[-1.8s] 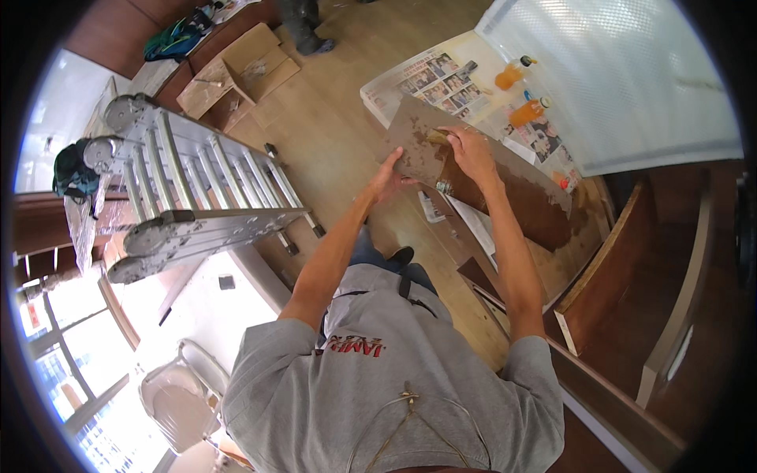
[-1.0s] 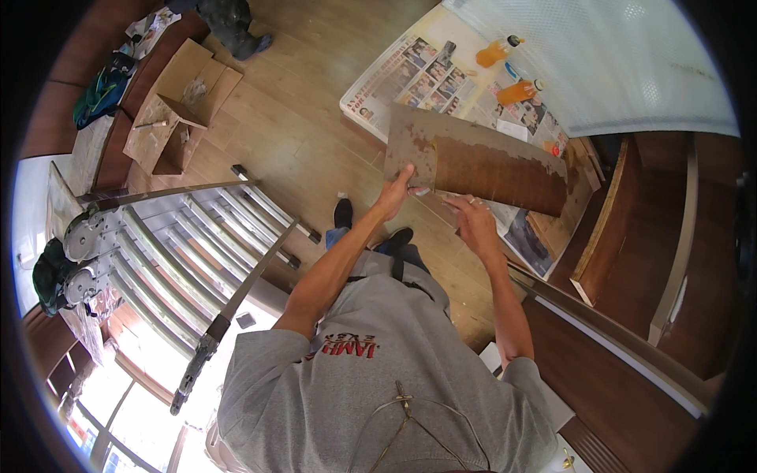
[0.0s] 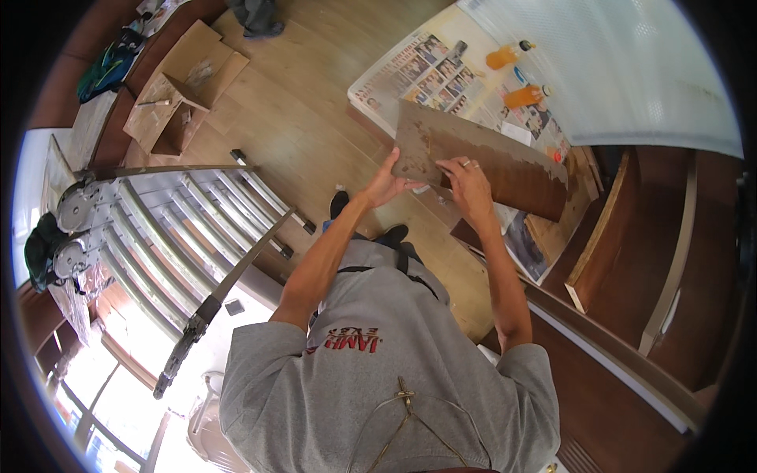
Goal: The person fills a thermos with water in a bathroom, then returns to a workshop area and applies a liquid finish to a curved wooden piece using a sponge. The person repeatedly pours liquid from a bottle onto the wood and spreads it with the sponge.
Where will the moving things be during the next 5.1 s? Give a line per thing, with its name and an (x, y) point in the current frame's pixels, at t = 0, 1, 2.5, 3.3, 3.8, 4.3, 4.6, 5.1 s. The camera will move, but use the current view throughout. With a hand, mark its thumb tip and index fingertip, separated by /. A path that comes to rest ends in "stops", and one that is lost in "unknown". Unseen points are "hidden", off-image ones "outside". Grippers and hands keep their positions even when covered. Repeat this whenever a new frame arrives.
small flat spreader card: (444, 169) (434, 125) (426, 135) (409, 148) (411, 173) (406, 156) (409, 146) (400, 151)
left hand: (396, 145)/(419, 151) (394, 125)/(409, 128) (400, 121)/(401, 133) (402, 113)/(408, 132) (398, 114)/(409, 132) (400, 118)/(409, 134) stops
right hand: (450, 175)/(439, 163) (442, 130)/(433, 121) (432, 144)/(427, 133) (428, 166)/(416, 148) (430, 193)/(414, 176) (421, 170)/(412, 156) (422, 164)/(412, 148) (419, 171)/(406, 155)

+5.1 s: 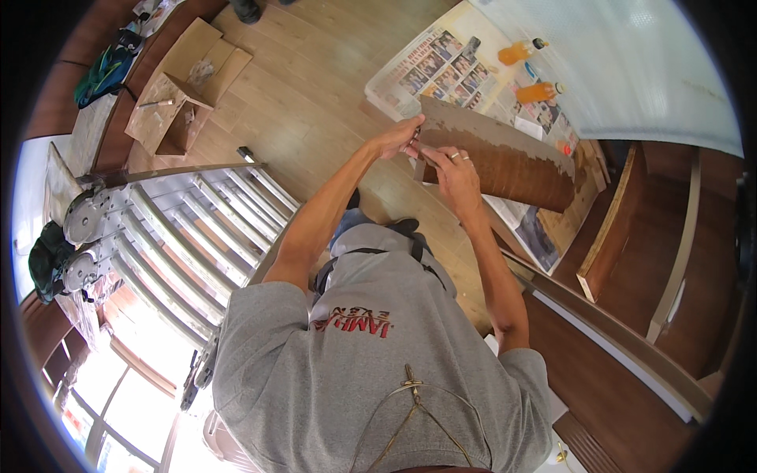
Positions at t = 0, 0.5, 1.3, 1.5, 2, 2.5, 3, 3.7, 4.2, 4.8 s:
small flat spreader card: (421, 148) (426, 163) (454, 119) (442, 131) (448, 154) (439, 200) (457, 133) (458, 181) (494, 166) (508, 161)
left hand: (421, 113)/(429, 130) (420, 113)/(429, 130) (425, 118)/(426, 127) (418, 119)/(427, 136) (415, 118)/(426, 135) (414, 118)/(425, 135) (417, 122)/(421, 133) (414, 121)/(420, 136) (407, 124)/(413, 139) (404, 118)/(412, 124)
right hand: (440, 168)/(428, 152) (442, 185)/(429, 168) (459, 138)/(449, 121) (451, 152)/(437, 135) (461, 170)/(449, 156) (452, 215)/(437, 202) (471, 145)/(462, 128) (466, 199)/(456, 186) (499, 187)/(496, 170) (506, 172)/(507, 157)

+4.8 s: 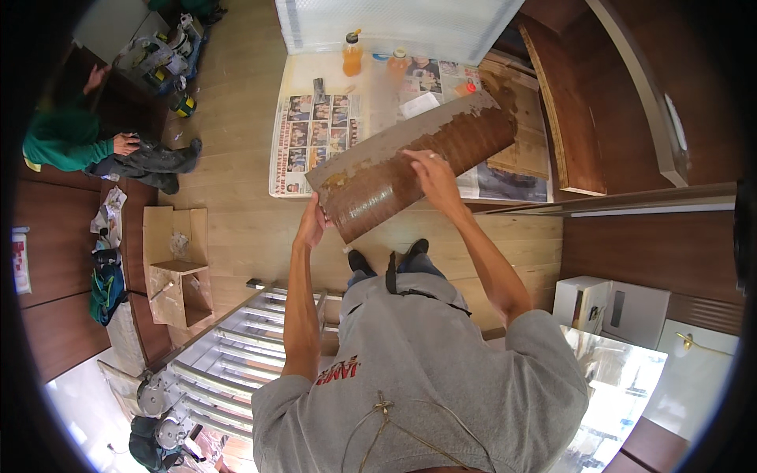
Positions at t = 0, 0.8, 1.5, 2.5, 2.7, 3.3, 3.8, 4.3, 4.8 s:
long brown veneer sheet: (408, 160) (441, 173) (398, 233) (351, 165) (363, 153) (359, 141) (351, 138) (367, 143) (369, 148)
small flat spreader card: (410, 155) (513, 124) (516, 114) (516, 123) (525, 131) (494, 145) (449, 174) (477, 170) (459, 160)
left hand: (314, 191)/(329, 186) (333, 209)/(348, 217) (331, 366)/(328, 336) (397, 215)/(394, 210) (430, 189)/(432, 185) (384, 198)/(381, 192) (373, 183)/(365, 180) (398, 170)/(395, 174) (425, 174)/(419, 174)
right hand: (416, 165)/(407, 152) (527, 132)/(516, 116) (532, 125)/(517, 109) (529, 127)/(516, 117) (537, 136)/(526, 125) (505, 146)/(493, 141) (461, 169)/(453, 169) (487, 167)/(478, 165) (467, 167)/(458, 157)

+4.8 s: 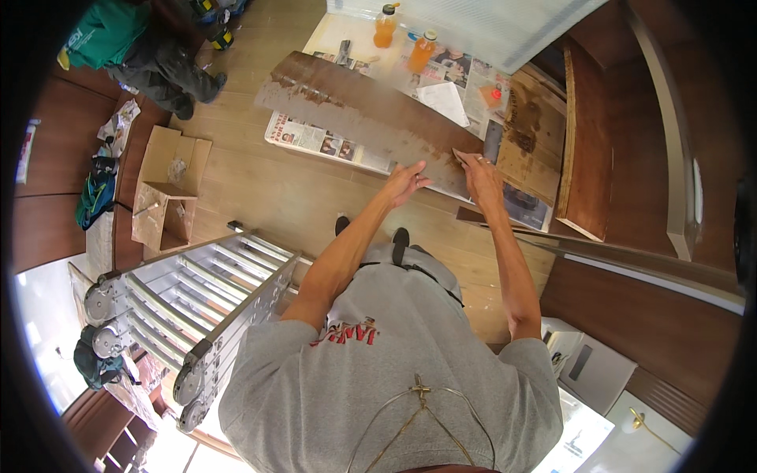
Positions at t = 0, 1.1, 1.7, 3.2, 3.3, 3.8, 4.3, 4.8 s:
small flat spreader card: (461, 157) (475, 192) (483, 168) (472, 208) (469, 207) (449, 156) (450, 159) (455, 167)
right hand: (467, 166)/(461, 154) (473, 200)/(466, 188) (491, 194)/(481, 171) (482, 213)/(471, 202) (480, 214)/(470, 204) (461, 162)/(452, 151) (458, 168)/(450, 157) (455, 178)/(447, 165)

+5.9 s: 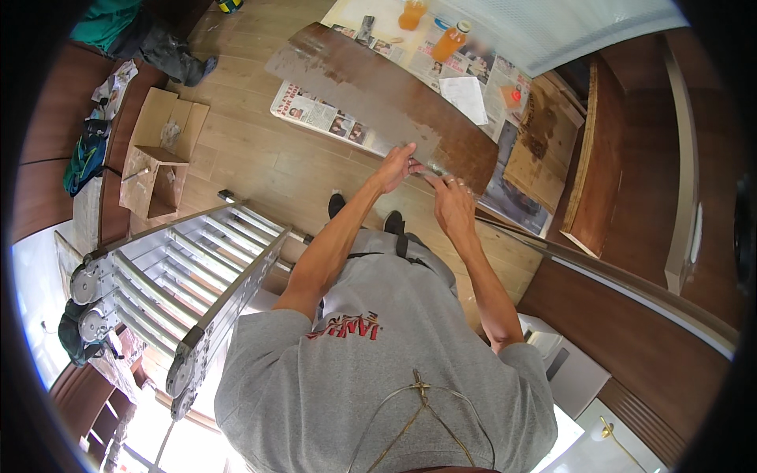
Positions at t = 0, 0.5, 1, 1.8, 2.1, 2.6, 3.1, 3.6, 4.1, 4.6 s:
long brown veneer sheet: (386, 104) (384, 101) (384, 102) (384, 101) (385, 103) (385, 108) (403, 113) (390, 112) stops
small flat spreader card: (428, 175) (434, 140) (437, 146) (427, 132) (441, 129) (418, 165) (427, 134) (460, 152) (494, 176) (482, 179)
left hand: (413, 142)/(423, 146) (415, 143)/(416, 149) (409, 143)/(412, 150) (409, 142)/(414, 147) (406, 139)/(414, 142) (400, 135)/(413, 145) (409, 145)/(414, 153) (402, 141)/(399, 153) (404, 142)/(402, 153) (405, 147)/(405, 161)
right hand: (439, 190)/(431, 176) (445, 149)/(437, 135) (445, 159)/(438, 145) (434, 147)/(427, 131) (447, 140)/(439, 125) (426, 178)/(418, 162) (433, 150)/(425, 128) (468, 170)/(462, 151) (495, 188)/(492, 172) (485, 188)/(479, 174)

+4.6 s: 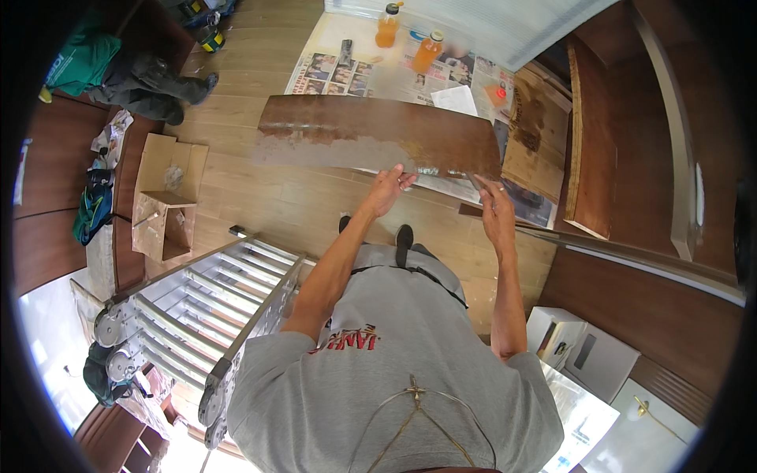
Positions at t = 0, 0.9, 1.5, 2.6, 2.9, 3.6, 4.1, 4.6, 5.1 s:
small flat spreader card: (479, 182) (425, 149) (422, 165) (409, 155) (410, 192) (399, 147) (402, 185) (386, 173) (430, 166)
left hand: (401, 163)/(403, 176) (391, 169)/(401, 177) (387, 167)/(398, 177) (373, 155)/(388, 161) (375, 159)/(387, 157) (369, 156)/(381, 159) (370, 157)/(382, 158) (366, 162)/(373, 164) (356, 176)/(361, 182)
right hand: (483, 191)/(476, 177) (434, 160)/(426, 147) (433, 180)/(423, 166) (424, 168)/(412, 155) (421, 200)/(407, 188) (413, 159)/(400, 147) (410, 197)/(396, 186) (396, 186)/(384, 168) (432, 182)/(426, 163)

